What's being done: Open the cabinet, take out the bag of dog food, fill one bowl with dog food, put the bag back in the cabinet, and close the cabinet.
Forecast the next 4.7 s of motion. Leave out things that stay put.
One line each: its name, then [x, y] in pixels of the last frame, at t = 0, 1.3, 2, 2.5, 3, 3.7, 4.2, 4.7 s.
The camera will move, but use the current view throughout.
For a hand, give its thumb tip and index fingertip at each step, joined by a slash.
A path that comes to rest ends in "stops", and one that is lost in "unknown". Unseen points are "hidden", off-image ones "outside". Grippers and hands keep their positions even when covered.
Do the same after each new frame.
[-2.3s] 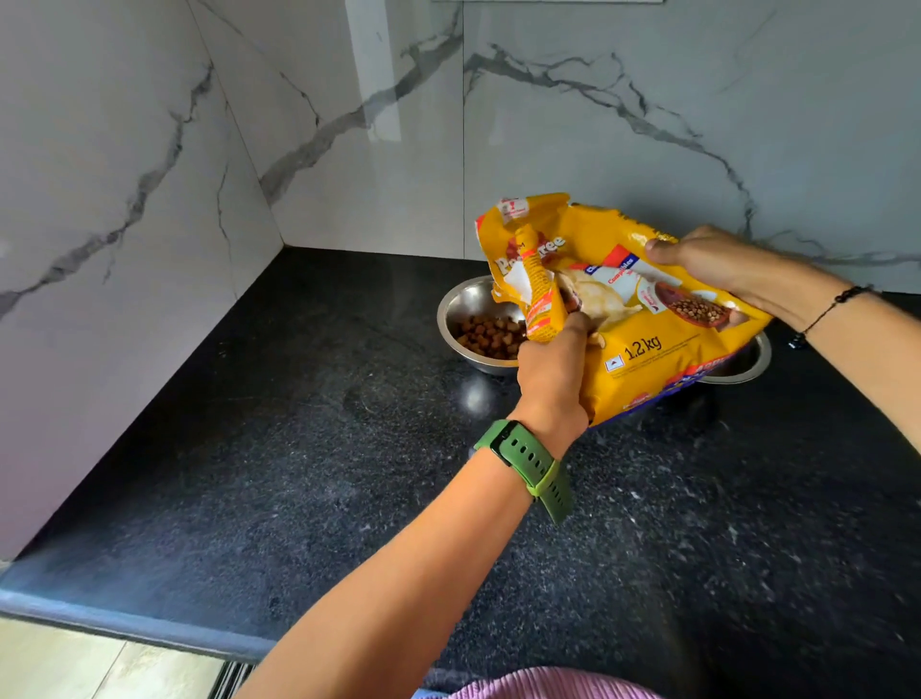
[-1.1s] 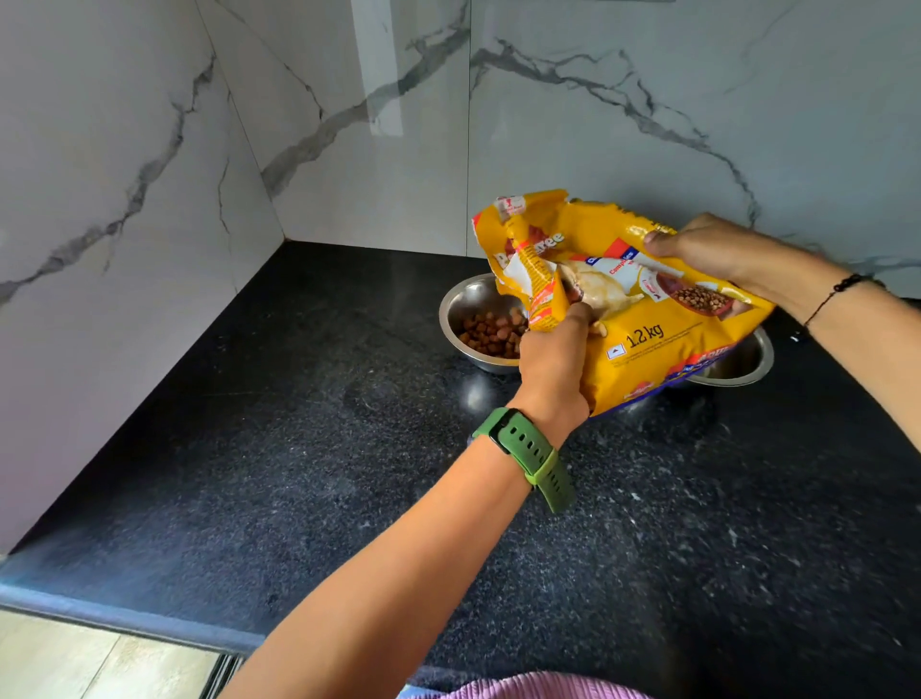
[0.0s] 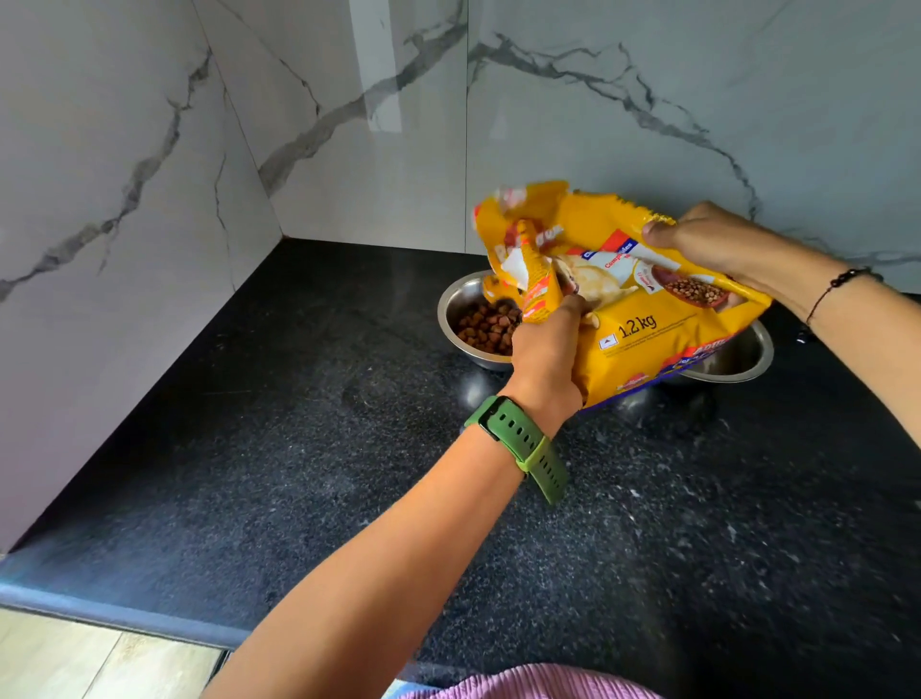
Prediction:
yellow dog food bag: [612, 291] [617, 292] [617, 293] [615, 289] [617, 270] [614, 282] [662, 269] [653, 275]
left hand: [596, 297]/[581, 311] [600, 298]/[587, 305] [601, 309]/[583, 319] [596, 300]/[579, 313] [600, 295]/[571, 298] [591, 308]/[558, 308] [647, 313]/[590, 274] [611, 303]/[577, 268]
right hand: [633, 223]/[656, 256] [637, 226]/[657, 259] [638, 230]/[661, 264] [638, 221]/[663, 258] [653, 206]/[673, 244] [666, 238]/[654, 269] [709, 276]/[669, 265] [717, 276]/[684, 260]

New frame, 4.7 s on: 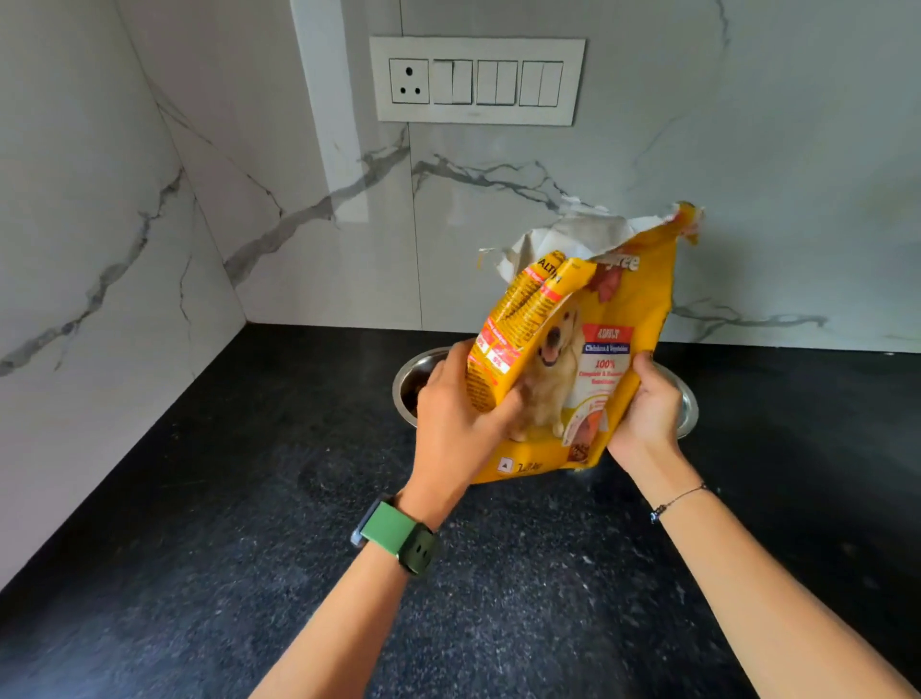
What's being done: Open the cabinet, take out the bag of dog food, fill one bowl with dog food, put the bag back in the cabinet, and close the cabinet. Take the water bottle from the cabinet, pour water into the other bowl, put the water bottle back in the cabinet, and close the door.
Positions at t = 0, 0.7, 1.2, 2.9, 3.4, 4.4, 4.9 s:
yellow dog food bag: [570, 353] [546, 443] [542, 468] outside hidden outside outside
left hand: [526, 384]/[501, 352] [538, 473]/[469, 371] [495, 389]/[507, 395] outside unknown
right hand: [629, 349]/[601, 336] [583, 442]/[572, 409] [583, 401]/[588, 385] outside unknown

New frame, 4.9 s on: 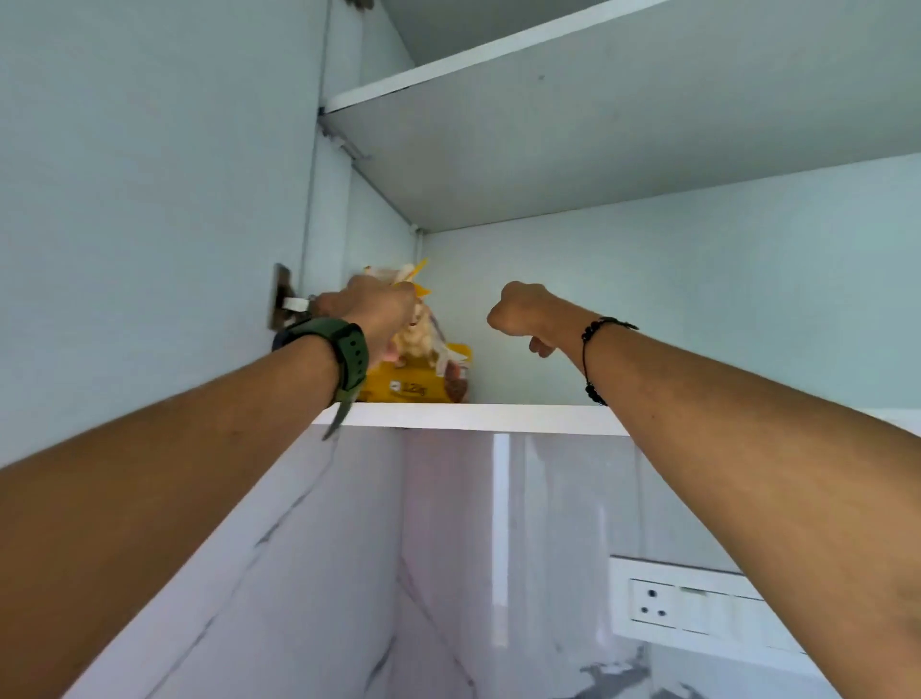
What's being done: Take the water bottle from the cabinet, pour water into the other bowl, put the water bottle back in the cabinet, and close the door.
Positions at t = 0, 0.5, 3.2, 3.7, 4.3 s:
yellow dog food bag: [412, 349] [461, 337] hidden hidden hidden
left hand: [408, 290]/[391, 294] [795, 259]/[744, 259] unknown
right hand: [505, 314]/[502, 315] outside unknown

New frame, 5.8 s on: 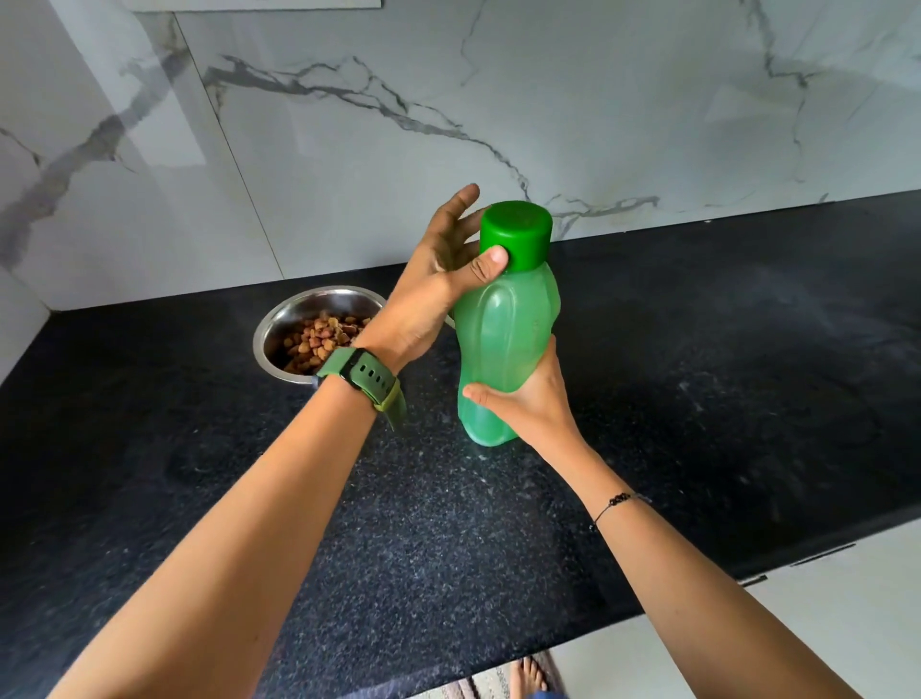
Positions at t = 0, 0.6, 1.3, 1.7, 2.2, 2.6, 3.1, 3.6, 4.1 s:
green plastic water bottle: [505, 342] [519, 336] [510, 336] [587, 321] [626, 337] [626, 336] [633, 340] [638, 347] [636, 332]
green bottle cap: [515, 233] [516, 229] [473, 175] [405, 329] [428, 391] [445, 381] [450, 390] stops
left hand: [530, 253]/[483, 201] [495, 260]/[488, 245] [509, 166]/[471, 159] [390, 295]/[425, 309] [444, 374]/[428, 361] [481, 395]/[451, 368] [475, 393]/[432, 371] [474, 364]/[437, 344] [464, 339]/[464, 330]
right hand: [465, 393]/[516, 326] [457, 382]/[505, 326] [475, 384]/[519, 318] [559, 361]/[592, 300] [612, 376]/[627, 315] [616, 373]/[628, 313] [624, 374]/[640, 316] [630, 380]/[643, 319] [625, 366]/[636, 301]

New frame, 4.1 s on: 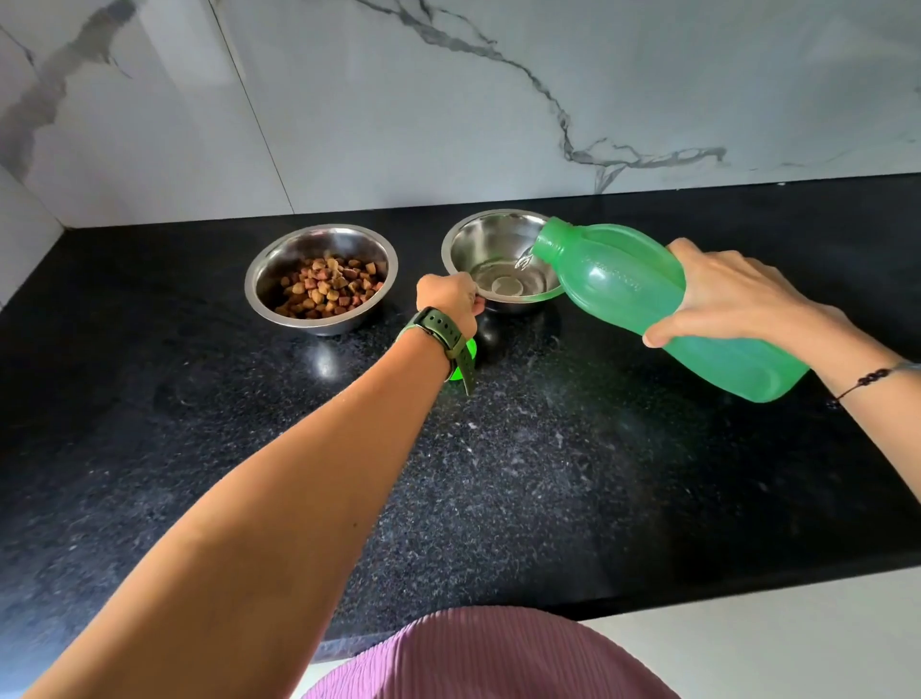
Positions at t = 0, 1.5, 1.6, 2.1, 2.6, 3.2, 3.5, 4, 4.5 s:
left hand: [470, 296]/[471, 286] [434, 332]/[399, 318] [397, 354]/[382, 342] [392, 359]/[386, 346] stops

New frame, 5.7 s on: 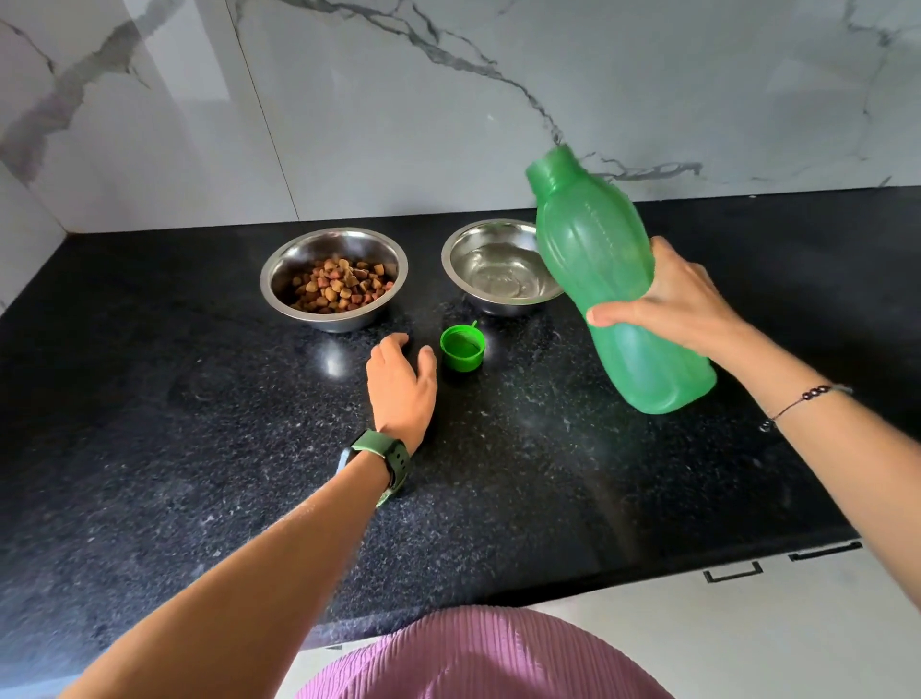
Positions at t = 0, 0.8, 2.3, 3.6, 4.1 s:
green plastic water bottle: [616, 285] [557, 292] [581, 309] [578, 313] [575, 306]
green bottle cap: [462, 347] [478, 354] [607, 171] [598, 178] [600, 177]
left hand: [423, 346]/[399, 334] [469, 376]/[469, 322] [643, 192]/[590, 146] [659, 197]/[577, 126] [592, 150]/[563, 153]
right hand: [586, 316]/[624, 264] [511, 338]/[576, 282] [508, 336]/[575, 282] [513, 345]/[576, 286] [511, 346]/[573, 291]

